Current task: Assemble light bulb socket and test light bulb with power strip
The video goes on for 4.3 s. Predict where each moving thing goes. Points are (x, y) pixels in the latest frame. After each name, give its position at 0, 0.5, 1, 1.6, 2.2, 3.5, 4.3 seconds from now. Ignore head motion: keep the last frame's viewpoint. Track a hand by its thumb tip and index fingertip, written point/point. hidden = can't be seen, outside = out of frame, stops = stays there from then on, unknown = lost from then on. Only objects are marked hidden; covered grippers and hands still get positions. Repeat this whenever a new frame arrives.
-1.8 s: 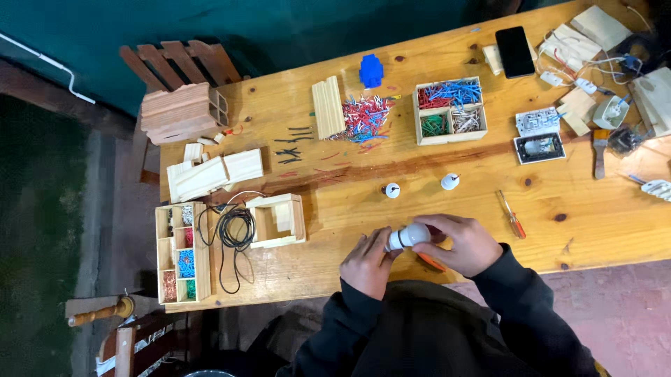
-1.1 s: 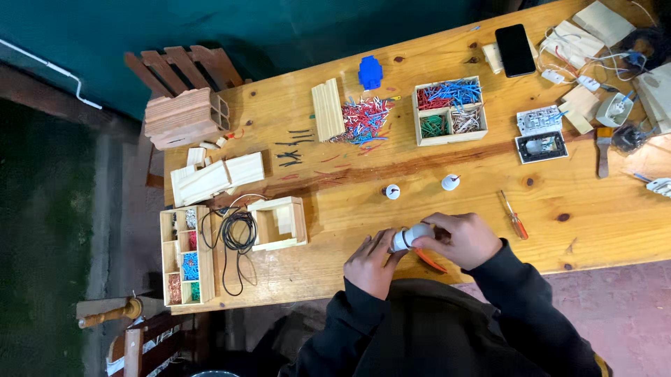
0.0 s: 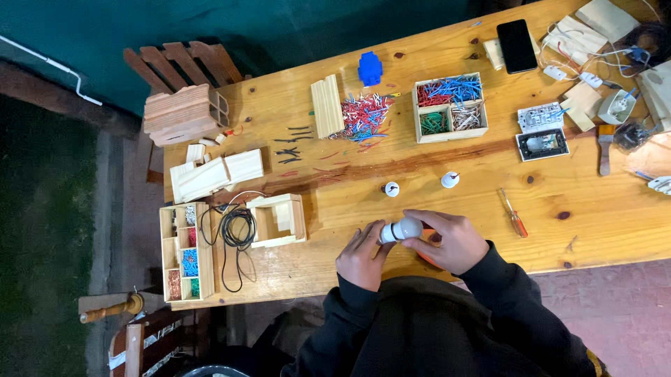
white light bulb with wired socket: (402, 229) (379, 214) (388, 217) (456, 218) (638, 231) outside outside
left hand: (395, 241)/(384, 221) (390, 229)/(387, 219) (404, 234)/(399, 220) (461, 240)/(474, 231) (657, 260)/(637, 246) outside outside
right hand: (407, 240)/(407, 214) (428, 237)/(427, 213) (418, 267)/(418, 252) (460, 271)/(459, 266) (640, 277)/(649, 274) outside outside

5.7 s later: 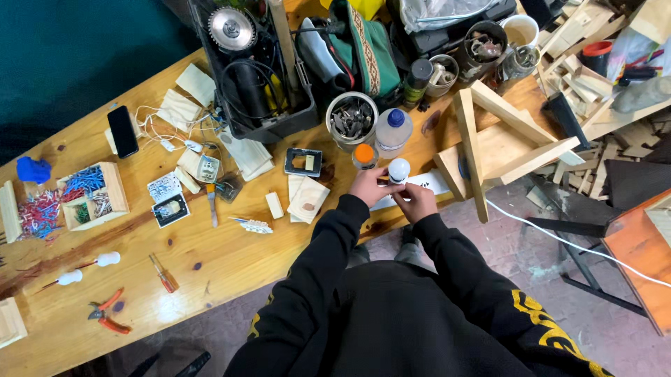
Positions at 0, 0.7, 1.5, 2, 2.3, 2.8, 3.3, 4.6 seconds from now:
white light bulb with wired socket: (398, 172) (394, 179) (395, 181) (389, 182) stops
left hand: (404, 187)/(397, 170) (400, 192)/(393, 175) (400, 195)/(395, 176) (396, 195)/(391, 176) (396, 197)/(391, 177) (395, 198)/(389, 179) stops
right hand: (393, 193)/(400, 197) (395, 193)/(402, 198) (400, 194)/(401, 188) (395, 195)/(401, 194) (397, 196)/(401, 193) (393, 194)/(400, 192) (391, 195)/(396, 189) (436, 177)/(439, 178)

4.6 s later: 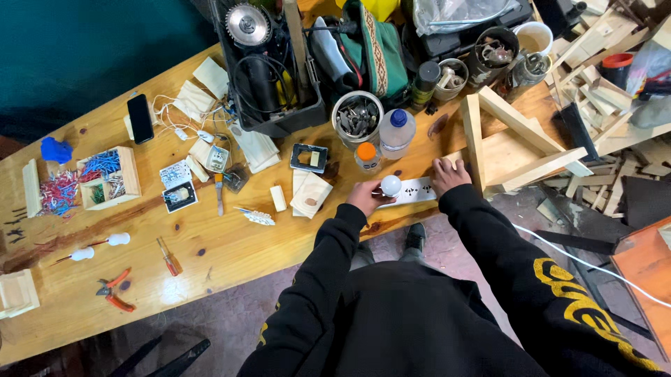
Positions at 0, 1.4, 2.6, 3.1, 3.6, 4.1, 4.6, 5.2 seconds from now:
left hand: (396, 201)/(392, 184) (397, 199)/(392, 186) (394, 200)/(390, 187) (390, 199)/(387, 190) (384, 199)/(382, 195) (387, 198)/(387, 193) stops

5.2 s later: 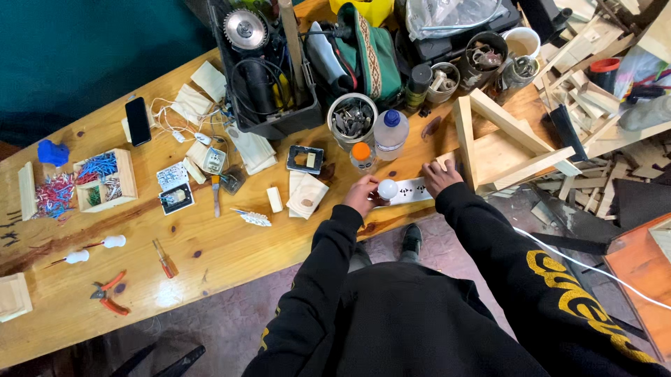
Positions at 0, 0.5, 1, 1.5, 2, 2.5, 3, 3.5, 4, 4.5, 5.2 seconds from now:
right hand: (429, 176)/(431, 177) (428, 176)/(431, 179) (432, 176)/(434, 179) (435, 171)/(436, 177) (432, 171)/(435, 175) (429, 172)/(430, 176) (436, 193)/(432, 175) (434, 197)/(433, 176) (428, 184)/(432, 177) (435, 178)/(434, 173) (436, 171)/(438, 173)

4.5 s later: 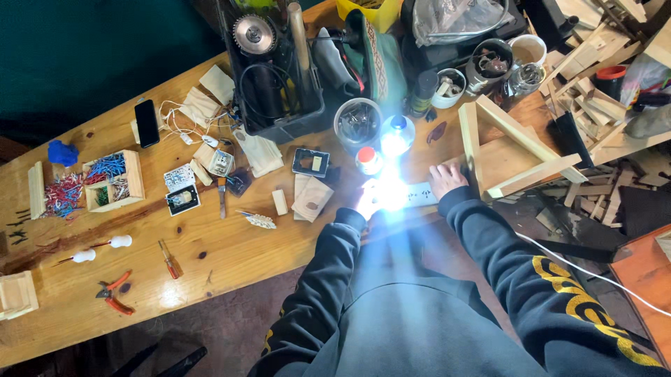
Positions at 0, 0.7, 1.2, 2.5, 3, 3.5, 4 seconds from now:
left hand: (390, 202)/(389, 197) (387, 198)/(382, 197) (380, 203)/(375, 200) (384, 204)/(386, 200) stops

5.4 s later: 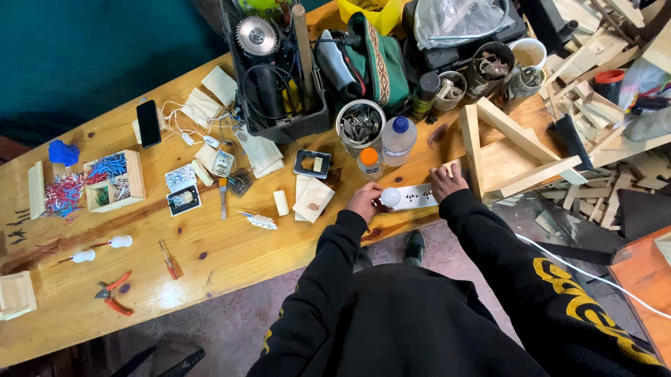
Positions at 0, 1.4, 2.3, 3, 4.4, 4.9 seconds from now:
white light bulb with wired socket: (390, 198) (389, 195) (390, 197) (390, 198) (309, 207) (220, 236)
left hand: (390, 208)/(388, 198) (380, 200)/(380, 195) (383, 207)/(384, 198) (389, 207)/(389, 195) (321, 212)/(323, 203) (240, 243)/(228, 240)
right hand: (436, 180)/(439, 181) (436, 179)/(436, 177) (440, 178)/(442, 179) (441, 181)/(442, 185) (384, 275)/(388, 271) (312, 292)/(314, 285)

